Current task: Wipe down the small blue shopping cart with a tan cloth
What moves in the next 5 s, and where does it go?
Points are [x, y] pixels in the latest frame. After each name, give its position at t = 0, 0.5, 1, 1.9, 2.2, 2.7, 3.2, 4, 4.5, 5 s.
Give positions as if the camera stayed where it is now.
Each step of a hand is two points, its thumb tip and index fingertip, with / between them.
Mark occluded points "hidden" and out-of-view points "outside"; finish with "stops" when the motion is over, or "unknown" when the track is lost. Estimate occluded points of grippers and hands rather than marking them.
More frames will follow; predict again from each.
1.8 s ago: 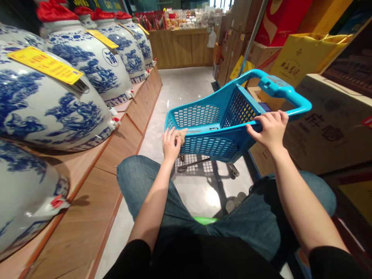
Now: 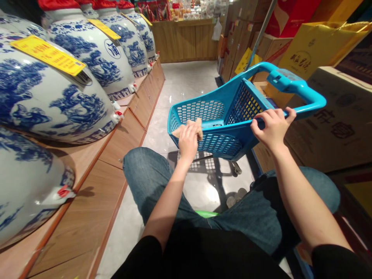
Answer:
tan cloth: [191, 129] [191, 126] [197, 127] [182, 132] [190, 132] [186, 132] [193, 132] [180, 131] [182, 133] [183, 132]
left hand: [194, 134]/[199, 126] [193, 136]/[197, 126] [193, 138]/[198, 129] [175, 139]/[179, 132] [183, 138]/[186, 131] [178, 138]/[182, 132] [186, 139]/[189, 132] [178, 139]/[179, 133] [180, 138]/[182, 130] [182, 138]/[182, 129]

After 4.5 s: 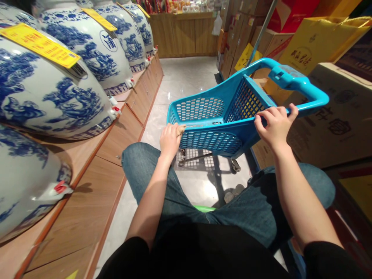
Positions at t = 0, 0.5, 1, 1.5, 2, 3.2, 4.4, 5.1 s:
tan cloth: [180, 129] [182, 128] [195, 130] [185, 135] [198, 138] [253, 127] [253, 124] [238, 125]
left hand: [179, 135]/[180, 126] [181, 134]/[181, 125] [191, 135]/[195, 126] [187, 145]/[185, 126] [190, 146]/[186, 137] [181, 140]/[185, 139] [201, 140]/[205, 133] [199, 141]/[203, 134]
right hand: [256, 117]/[254, 120] [255, 117]/[253, 119] [248, 121]/[244, 116] [190, 136]/[187, 130] [204, 136]/[204, 134] [256, 124]/[255, 125] [254, 125]/[248, 124] [235, 133]/[228, 128]

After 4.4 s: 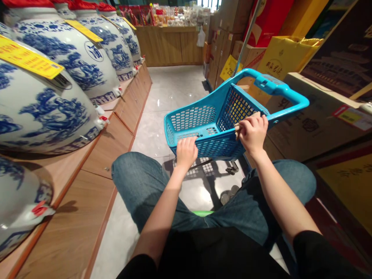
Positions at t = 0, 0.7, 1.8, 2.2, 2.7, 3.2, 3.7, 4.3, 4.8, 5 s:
tan cloth: [240, 127] [227, 129] [207, 136] [214, 135] [214, 135] [217, 134] [216, 134] [215, 134] [209, 141] [209, 141]
left hand: [194, 145]/[197, 138] [192, 146]/[196, 139] [192, 148]/[196, 140] [193, 147]/[197, 140] [194, 149]/[198, 141] [194, 149]/[198, 141] [194, 149]/[197, 140] [194, 149]/[198, 140] [208, 146]/[207, 136] [205, 145]/[205, 138]
right hand: [241, 128]/[236, 127] [225, 136]/[219, 131] [208, 144]/[199, 138] [210, 146]/[206, 135] [210, 143]/[206, 138] [213, 143]/[208, 137] [212, 144]/[206, 137] [209, 149]/[204, 137] [213, 149]/[204, 134] [226, 136]/[221, 132]

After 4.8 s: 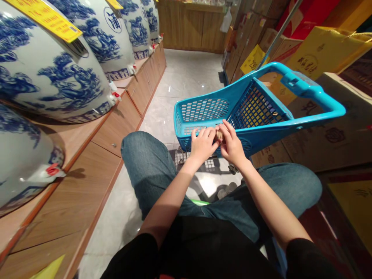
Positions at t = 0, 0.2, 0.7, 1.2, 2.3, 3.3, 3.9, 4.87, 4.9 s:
tan cloth: [219, 134] [219, 134] [209, 135] [196, 135] [215, 134] [226, 134] [190, 141] stops
left hand: [218, 139]/[217, 129] [215, 138]/[215, 130] [202, 139]/[204, 132] [191, 140]/[193, 134] [206, 139]/[209, 134] [218, 141]/[218, 137] [184, 144]/[185, 142] stops
right hand: [222, 143]/[216, 126] [237, 132]/[233, 127] [237, 130]/[234, 130] [236, 130]/[233, 133] [235, 132]/[235, 136] stops

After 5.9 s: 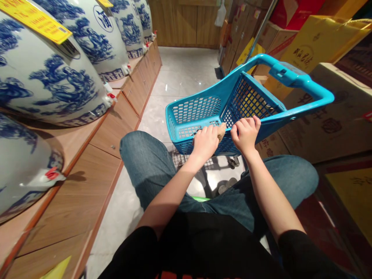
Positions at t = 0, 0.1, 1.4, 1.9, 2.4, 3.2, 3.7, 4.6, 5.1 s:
small blue shopping cart: [224, 112] [223, 112] [222, 113] [222, 113] [222, 113] [222, 113] [222, 114] [218, 104] [211, 93]
tan cloth: [220, 130] [217, 132] [214, 135] [215, 134] [195, 140] [185, 140] [185, 141] [210, 125] [209, 115]
left hand: [215, 137]/[216, 132] [210, 137]/[211, 134] [208, 139]/[211, 136] [210, 137]/[211, 136] [190, 142]/[189, 142] [179, 147]/[185, 140] [180, 147]/[186, 142] [206, 125]/[207, 125] [206, 116]/[206, 117]
right hand: [233, 126]/[232, 131] [232, 127]/[233, 132] [230, 127]/[230, 132] [231, 127]/[230, 131] [230, 127]/[230, 131] [231, 127]/[231, 131] [231, 127]/[230, 132] [221, 118]/[222, 120] [218, 109]/[218, 108]

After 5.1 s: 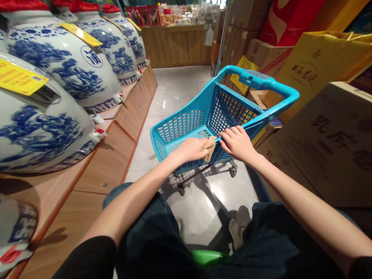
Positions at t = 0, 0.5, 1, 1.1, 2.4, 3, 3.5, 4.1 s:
tan cloth: [209, 147] [208, 145] [203, 144] [203, 144] [219, 136] [224, 132] [237, 127] [239, 127]
left hand: [206, 150]/[206, 150] [204, 148]/[203, 148] [206, 146]/[207, 145] [206, 147]/[209, 141] [204, 151]/[200, 148] [196, 146]/[191, 147] [201, 147]/[196, 147] [200, 148]/[196, 149]
right hand: [219, 141]/[219, 138] [218, 138]/[217, 136] [208, 148]/[201, 141] [207, 148]/[204, 143] [227, 135]/[220, 133] [230, 132]/[223, 126] [242, 125]/[235, 121] [247, 125]/[239, 121]

